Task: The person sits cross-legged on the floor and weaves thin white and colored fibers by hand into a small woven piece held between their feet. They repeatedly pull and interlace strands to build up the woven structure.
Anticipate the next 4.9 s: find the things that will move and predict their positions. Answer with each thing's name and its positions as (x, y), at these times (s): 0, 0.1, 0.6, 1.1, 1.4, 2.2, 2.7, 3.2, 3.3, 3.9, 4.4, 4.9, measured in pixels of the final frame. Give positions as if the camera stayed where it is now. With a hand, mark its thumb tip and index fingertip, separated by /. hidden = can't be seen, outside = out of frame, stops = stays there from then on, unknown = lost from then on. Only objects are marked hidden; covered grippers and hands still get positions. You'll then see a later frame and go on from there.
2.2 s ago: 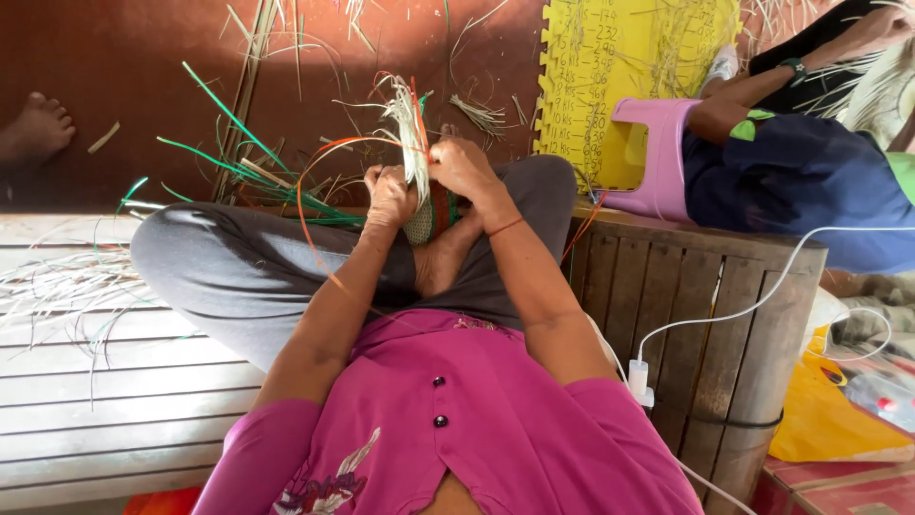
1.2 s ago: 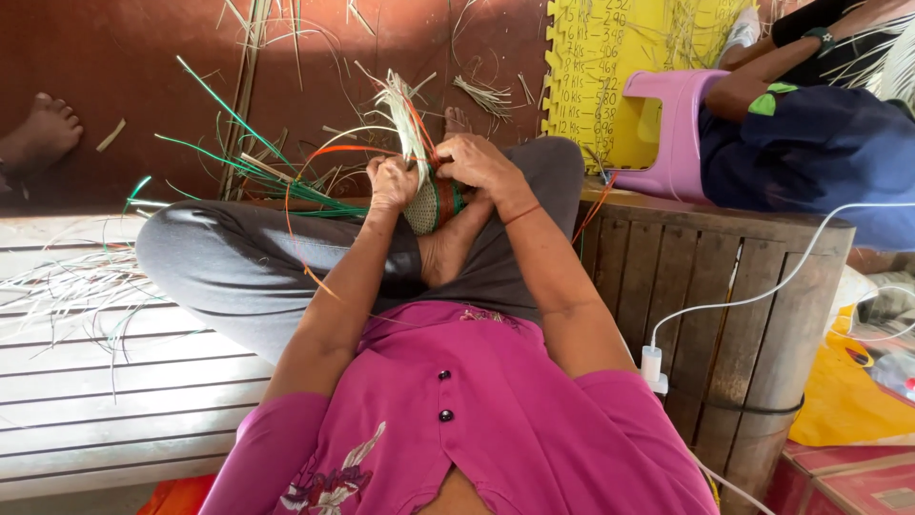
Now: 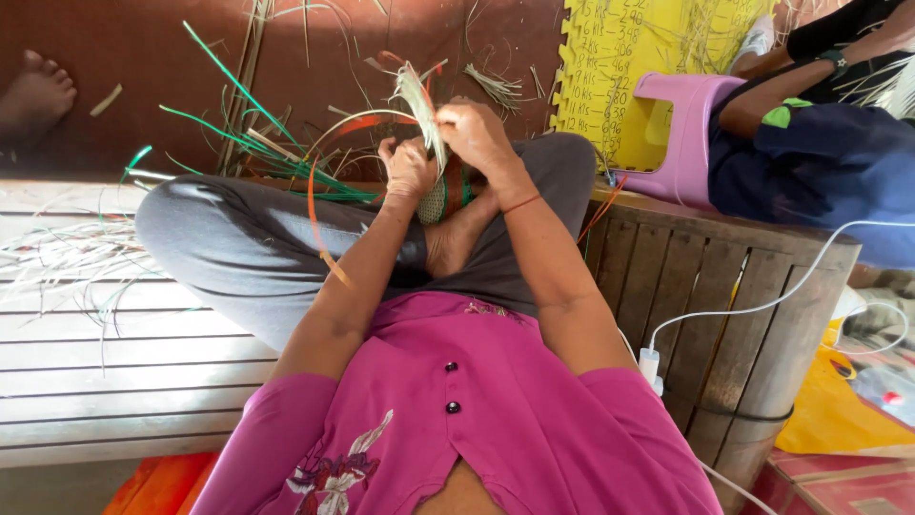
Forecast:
small woven piece with long loose fibers: (439, 179) (439, 183) (436, 184) (438, 182) (438, 186) (438, 187) (427, 187) (417, 196) (412, 200) (420, 199) (424, 197) (406, 192)
left hand: (441, 155)/(429, 159) (440, 156)/(425, 161) (434, 156)/(428, 166) (437, 157)/(429, 164) (435, 158)/(426, 162) (446, 156)/(434, 161) (411, 139)/(408, 152) (380, 105)/(376, 110) (359, 97)/(355, 104) (323, 49)/(285, 47) (269, 9)/(188, 17) (480, 201)/(486, 184)
right hand: (439, 134)/(443, 136) (446, 143)/(451, 140) (444, 152)/(442, 146) (440, 152)/(441, 148) (447, 159)/(447, 154) (458, 156)/(460, 154) (381, 98)/(379, 81) (401, 176)/(418, 141) (420, 213)/(427, 212) (460, 270)/(457, 261) (512, 266)/(507, 246) (728, 144)/(775, 137)

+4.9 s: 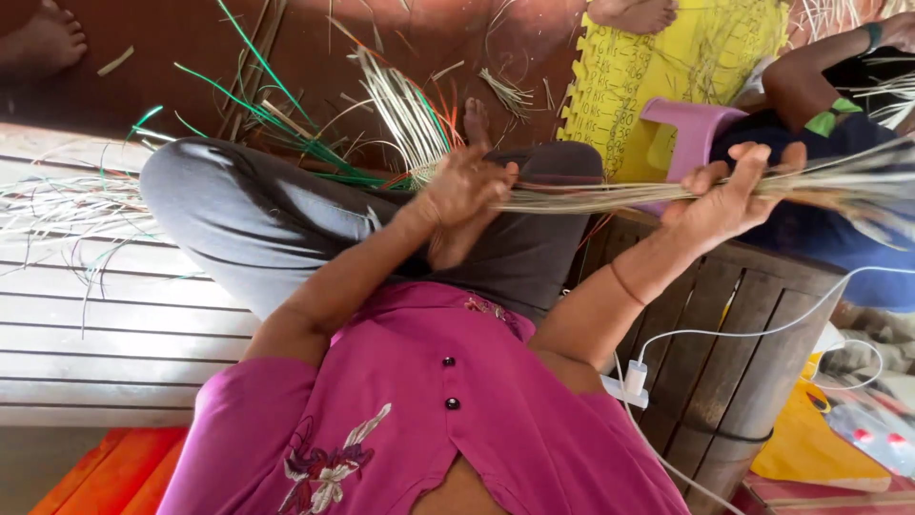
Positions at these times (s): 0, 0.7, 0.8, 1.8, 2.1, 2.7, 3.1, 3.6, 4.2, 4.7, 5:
long orange fiber strand: hidden (443, 106) (441, 107) (441, 105) (441, 106) (442, 107) (431, 111) (440, 108) (514, 116) (460, 156) (464, 154)
left hand: (501, 185)/(507, 170) (498, 285)/(504, 236) (496, 303)/(507, 250) (486, 308)/(510, 263) (488, 308)/(511, 264) (488, 306)/(511, 262) (492, 303)/(512, 263) (492, 294)/(509, 258) (485, 295)/(506, 254) (454, 150)/(465, 143) (445, 129)/(452, 123)
right hand: (750, 152)/(794, 150) (456, 137)/(452, 127) (456, 137)/(453, 129) (458, 139)/(452, 129) (457, 138)/(452, 129) (459, 142)/(454, 127) (447, 131)/(442, 128) (452, 121)/(446, 114) (595, 65)/(603, 74) (455, 130)/(465, 141) (455, 137)/(455, 137)

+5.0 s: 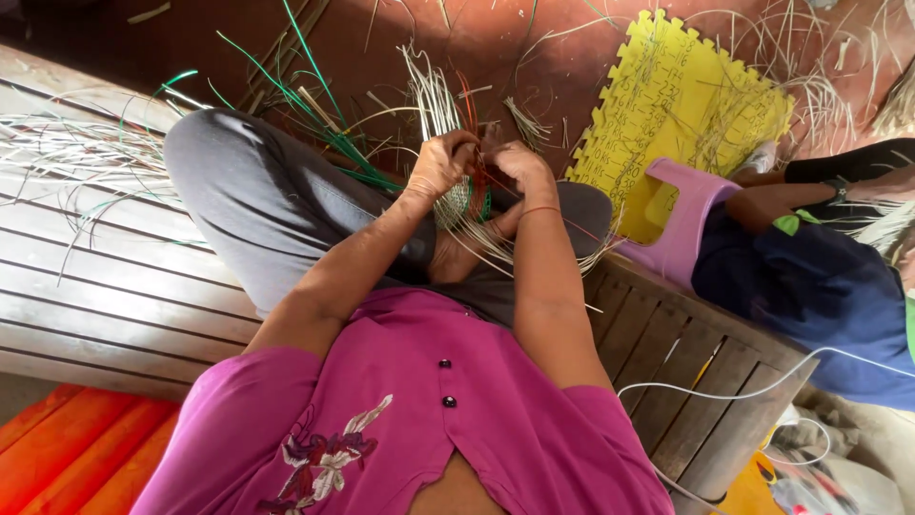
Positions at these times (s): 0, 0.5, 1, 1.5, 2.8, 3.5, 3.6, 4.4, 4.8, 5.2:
long orange fiber strand: (489, 175) hidden hidden hidden hidden hidden hidden (515, 118) (532, 113) (472, 133)
left hand: (476, 148)/(484, 143) (467, 228)/(477, 214) (471, 170)/(476, 161) (480, 165)/(474, 158) (487, 163)/(478, 162) (477, 136)/(478, 151) (467, 120)/(475, 149) (478, 176)/(490, 158) (479, 230)/(482, 208) (482, 240)/(481, 206)
right hand: (483, 157)/(483, 156) (478, 148)/(489, 149) (488, 129)/(489, 136) (486, 151)/(479, 147) (472, 147)/(480, 151) (473, 151)/(479, 145) (475, 153)/(479, 144) (516, 110)/(513, 113) (580, 77)/(574, 79) (471, 135)/(480, 150)

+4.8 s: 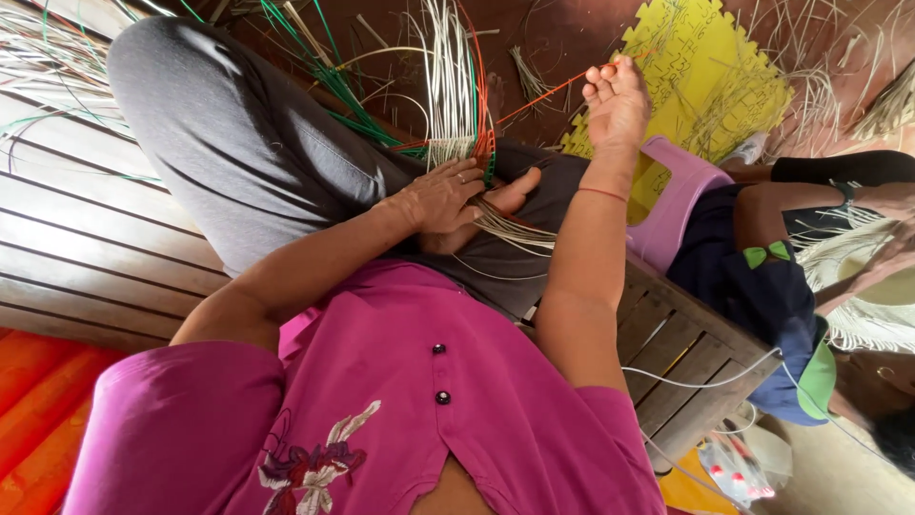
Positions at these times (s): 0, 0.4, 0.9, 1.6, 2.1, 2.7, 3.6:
long orange fiber strand: (558, 89) (487, 102) (480, 97) (478, 97) (477, 104) (481, 98) (538, 87)
left hand: (479, 211)/(484, 186) (482, 223)/(483, 183) (477, 229)/(476, 187) (474, 232)/(474, 192) (475, 231)/(476, 190) (480, 229)/(481, 189) (481, 210)/(498, 185)
right hand: (619, 56)/(611, 58) (486, 105)/(493, 123) (479, 118)/(489, 118) (479, 96)/(481, 105) (478, 122)/(479, 116) (486, 125)/(482, 117) (506, 117)/(506, 100)

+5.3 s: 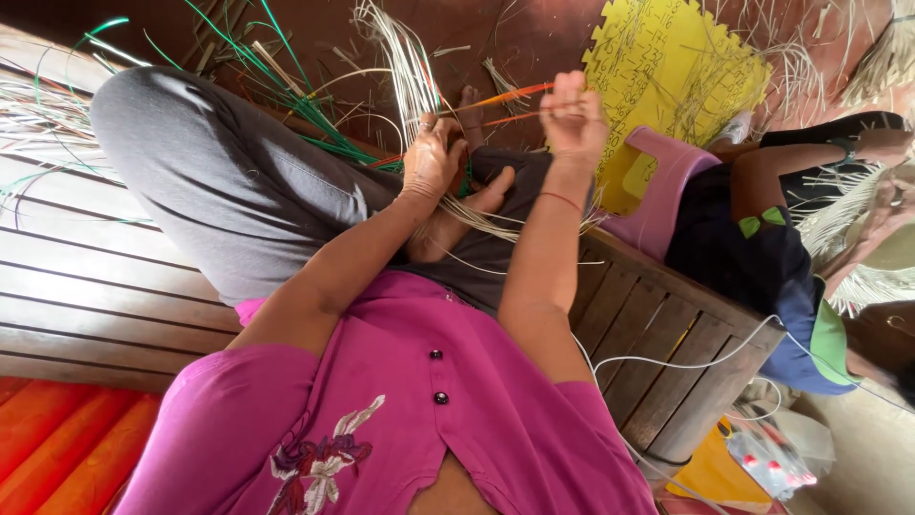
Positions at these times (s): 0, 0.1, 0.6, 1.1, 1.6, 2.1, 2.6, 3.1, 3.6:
long orange fiber strand: (515, 97) (538, 118) (460, 69) (482, 91) (431, 63) (394, 61) (381, 39) (422, 206) (424, 213)
left hand: (464, 141)/(457, 134) (464, 142)/(461, 139) (449, 130)/(453, 134) (457, 132)/(445, 126) (451, 130)/(443, 126) (446, 114)/(438, 114) (458, 100)/(463, 130) (406, 146)/(405, 147) (414, 153)/(411, 144)
right hand: (577, 100)/(589, 100) (642, 83)/(633, 81) (463, 100)/(463, 113) (510, 103)/(520, 103) (445, 102)/(432, 103) (479, 90)/(476, 95) (420, 102)/(419, 93) (464, 121)/(471, 116) (472, 126)/(473, 120)

